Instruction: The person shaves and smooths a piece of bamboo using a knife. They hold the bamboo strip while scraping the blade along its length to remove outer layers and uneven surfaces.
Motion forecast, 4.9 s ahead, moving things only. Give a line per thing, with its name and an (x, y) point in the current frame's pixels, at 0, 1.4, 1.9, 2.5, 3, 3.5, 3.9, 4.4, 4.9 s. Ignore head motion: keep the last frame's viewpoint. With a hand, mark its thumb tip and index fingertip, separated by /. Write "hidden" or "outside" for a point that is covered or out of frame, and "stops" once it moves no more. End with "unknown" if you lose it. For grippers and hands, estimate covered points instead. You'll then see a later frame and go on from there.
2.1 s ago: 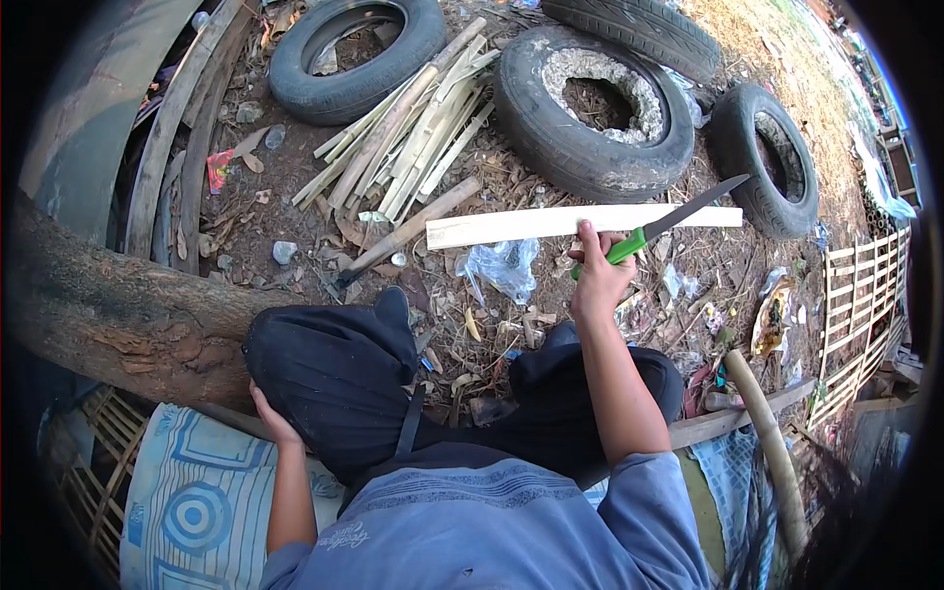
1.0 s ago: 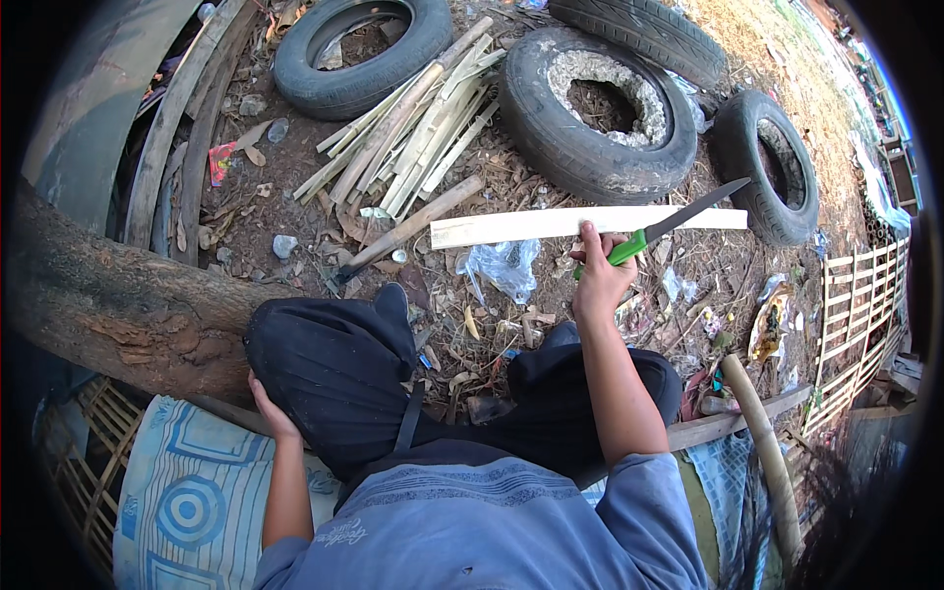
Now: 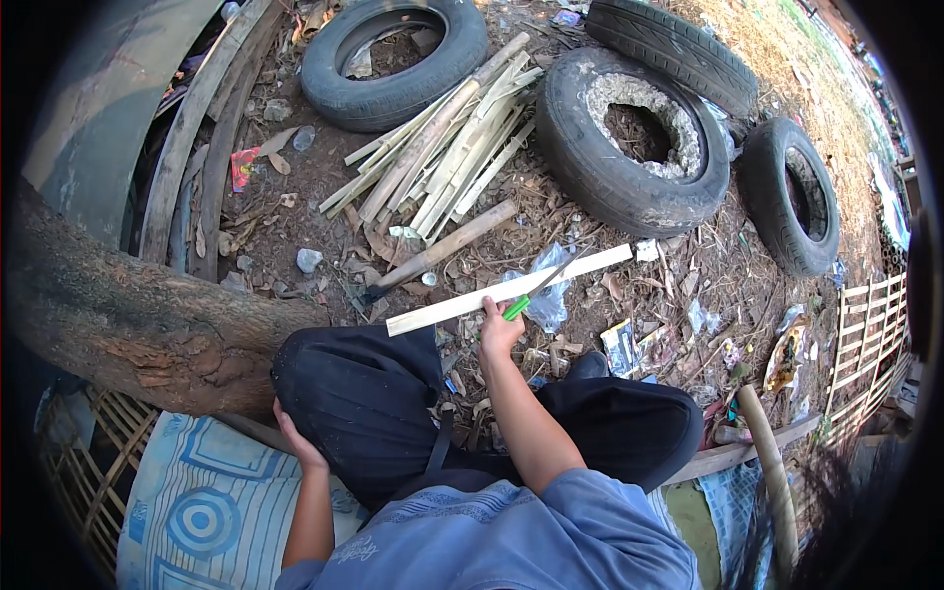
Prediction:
green-handled knife: (534, 292) (577, 292) (640, 283) (671, 258) (560, 284) (489, 317) (484, 326) (475, 320) (469, 317)
flat pale bamboo strip: (510, 289) (544, 268) (606, 247) (660, 209) (531, 234) (475, 301) (470, 314) (462, 307) (462, 304)
bamboo strip with a knobby node: (470, 136) (470, 136) (473, 139) (446, 173) (534, 264) stops
left hand: (277, 413)/(285, 389) (441, 180)/(435, 168) (445, 172)/(441, 169) (363, 227)/(364, 220) (483, 242)/(488, 235) (397, 222)/(416, 189) (337, 408)/(302, 372) (314, 400)/(293, 385) (301, 420)/(284, 407)
right hand: (488, 294)/(498, 309) (538, 288)/(545, 298) (602, 273)/(604, 289) (614, 246)/(618, 269) (523, 310)/(536, 321) (486, 347)/(492, 349) (482, 356)/(485, 357) (462, 350)/(466, 351) (457, 346)/(460, 348)

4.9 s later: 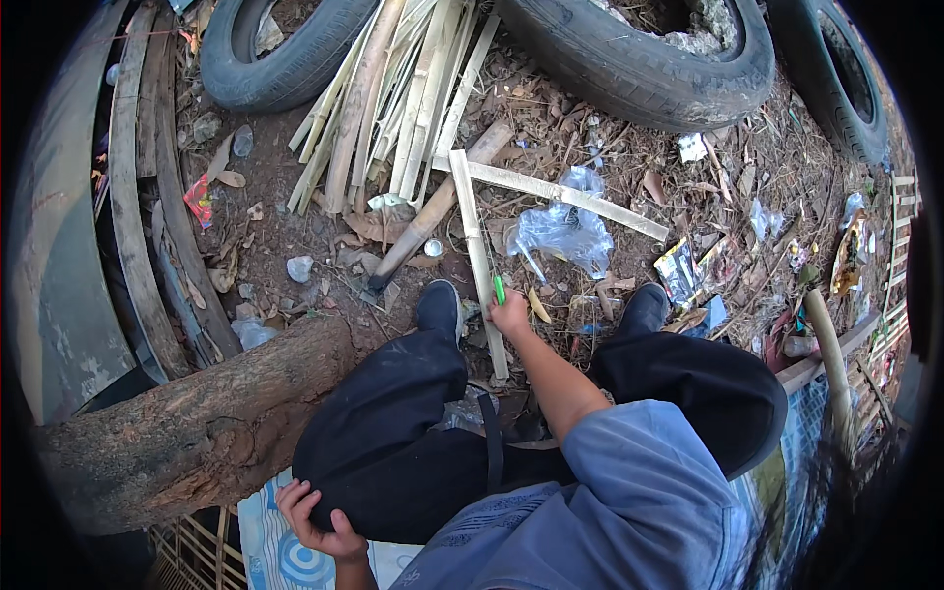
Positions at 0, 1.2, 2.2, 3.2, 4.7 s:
green-handled knife: (494, 267) (489, 270) (557, 259) (572, 253) (559, 260)
left hand: (336, 509)/(317, 495) (334, 499)/(317, 488) (340, 480)/(325, 472) (343, 465)/(329, 459) unknown
right hand: (490, 304)/(494, 306) (486, 304)/(499, 306) (541, 295)/(552, 296) (555, 286)/(569, 300) (547, 289)/(558, 302)

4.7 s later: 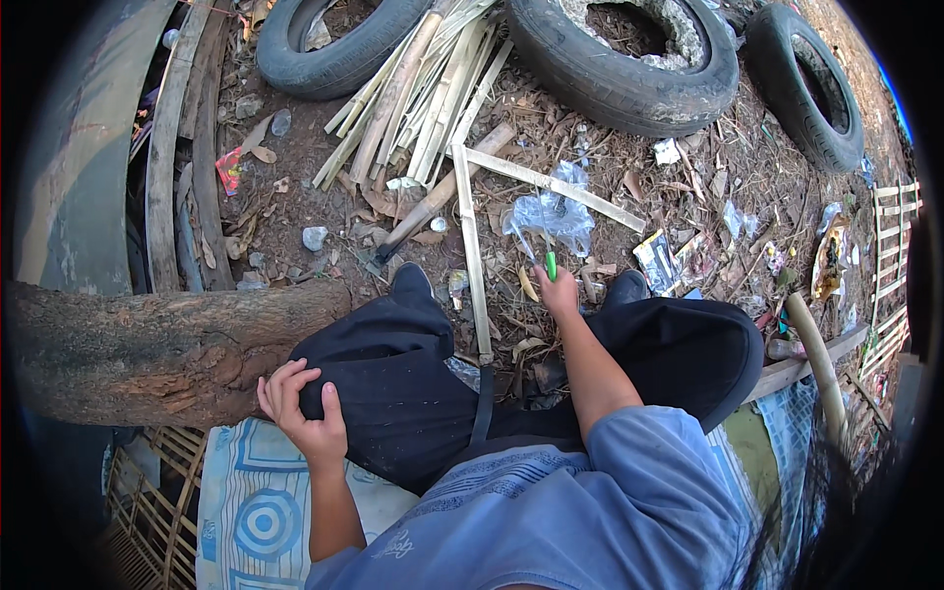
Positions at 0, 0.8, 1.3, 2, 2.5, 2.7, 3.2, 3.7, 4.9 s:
green-handled knife: (547, 242) (546, 244) (540, 247) (542, 210) (523, 203) (526, 188) (512, 164) (571, 149) (617, 211)
right hand: (535, 266)/(545, 281) (536, 267)/(543, 279) (529, 272)/(536, 279) (524, 234)/(534, 248) (511, 232)/(521, 243) (518, 219)/(531, 220) (528, 198)/(537, 185) (562, 182)/(575, 181) (599, 247)/(612, 251)

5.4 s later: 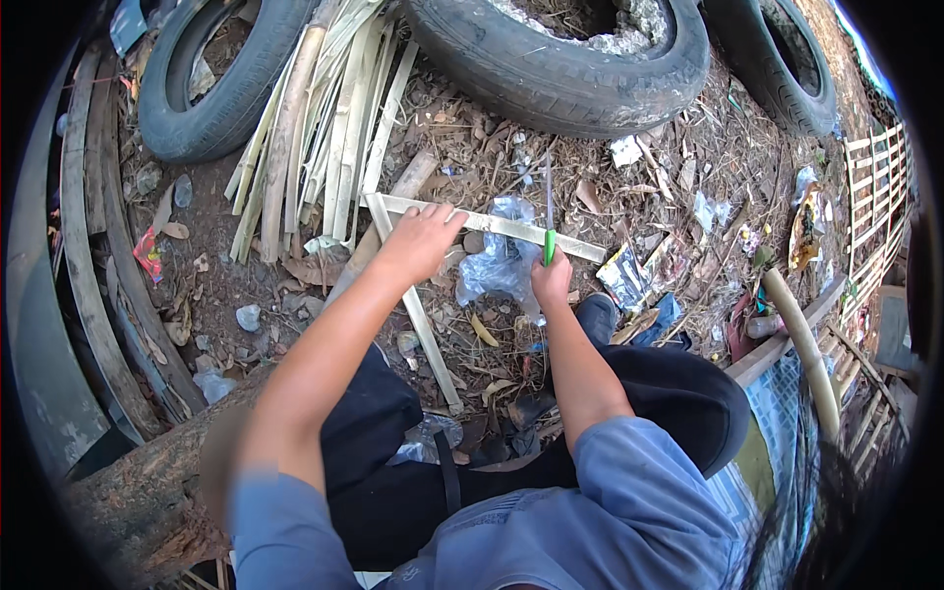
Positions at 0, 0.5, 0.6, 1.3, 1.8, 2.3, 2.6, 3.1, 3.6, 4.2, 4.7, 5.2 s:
green-handled knife: (549, 215) (602, 203) (615, 201) (722, 194) (875, 410) (869, 432) (779, 398) (480, 447) (535, 286) (531, 232) (404, 462) (675, 251)
bamboo strip with a knobby node: (484, 223) (494, 199) (495, 196) (494, 137) (551, 276) (610, 307) (528, 284) (496, 348) (448, 359) (403, 346) (433, 333) (391, 369)
crumpled clear bluish plastic bag: (501, 261) (537, 258) (557, 256) (599, 263) stops
left hand: (435, 251)/(457, 218) (434, 209)/(441, 194) (433, 207)/(442, 189) (416, 170)/(421, 97) (369, 502)/(362, 464) (526, 505)/(523, 484) (487, 527)/(474, 513) (476, 567)/(455, 559) (456, 570)/(432, 565) (432, 551)/(412, 543) (398, 535)/(390, 532) (384, 535)/(377, 532)
right hand: (538, 260)/(545, 255) (588, 245)/(591, 246) (605, 242)/(610, 240) (650, 173)/(668, 173) (834, 325)/(844, 346) (827, 374)/(831, 402) (711, 450)/(715, 432) (588, 445)/(638, 408) (589, 399)/(642, 367) (615, 300)/(656, 293) (491, 487)/(542, 454) (689, 354)/(694, 331)

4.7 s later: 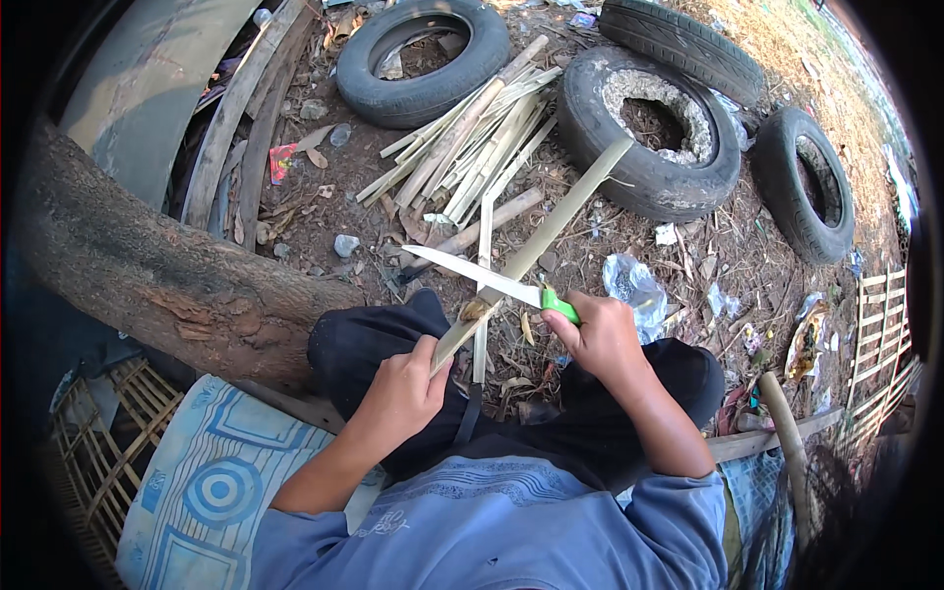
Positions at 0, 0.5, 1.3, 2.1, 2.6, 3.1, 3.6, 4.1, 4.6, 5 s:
green-handled knife: (494, 280) (659, 195) (593, 182) (538, 199) (608, 159) (498, 176) (434, 257) (479, 239) (470, 243) (488, 225)
bamboo strip with a knobby node: (506, 280) (457, 302) (416, 309) (426, 316) (428, 313) (419, 318) (424, 318) (431, 316) (420, 317) (421, 322)
left hand: (444, 359)/(433, 361) (415, 380)/(407, 380) (371, 387)/(360, 388) (389, 397)/(371, 391) (384, 396)/(370, 393) (371, 401)/(360, 396) (375, 401)/(363, 394) (383, 402)/(367, 394) (375, 399)/(365, 394) (375, 401)/(362, 394)
right hand: (547, 308)/(578, 315) (667, 244)/(676, 262) (581, 227)/(591, 248) (540, 250)/(554, 265) (607, 208)/(606, 241) (529, 219)/(532, 244) (483, 288)/(494, 297) (496, 294)/(500, 303) (497, 290)/(499, 299) (507, 276)/(508, 290)

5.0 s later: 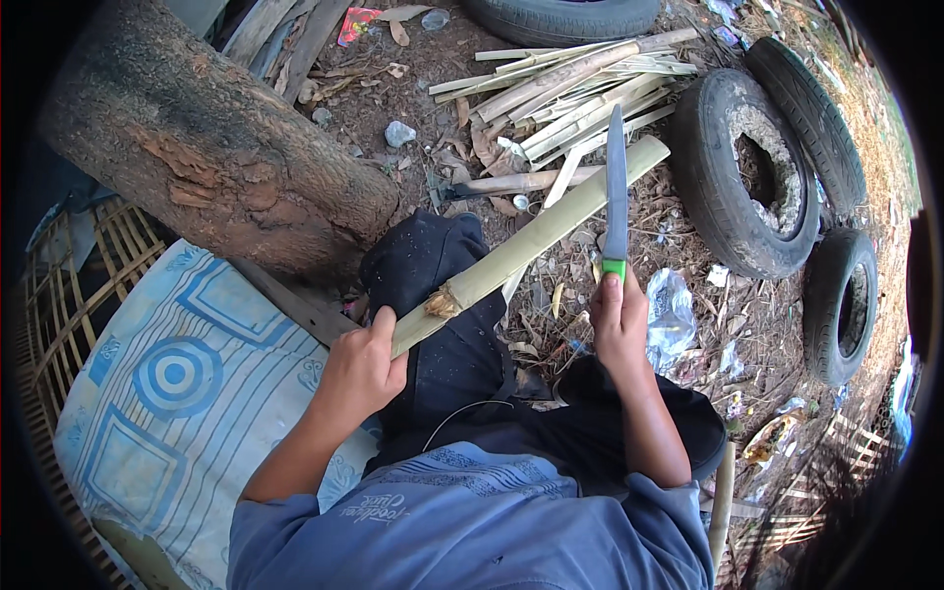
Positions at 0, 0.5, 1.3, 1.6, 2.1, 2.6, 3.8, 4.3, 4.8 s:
green-handled knife: (615, 204) (614, 195) (628, 182) (571, 211) (604, 188) (601, 191) (603, 183) (615, 184) (602, 184)
right hand: (614, 269)/(601, 280) (611, 265)/(598, 283) (616, 262)/(601, 277) (569, 294)/(567, 299) (581, 275)/(568, 281) (583, 277)/(577, 288) (588, 274)/(582, 283) (617, 260)/(597, 276) (599, 265)/(585, 280)

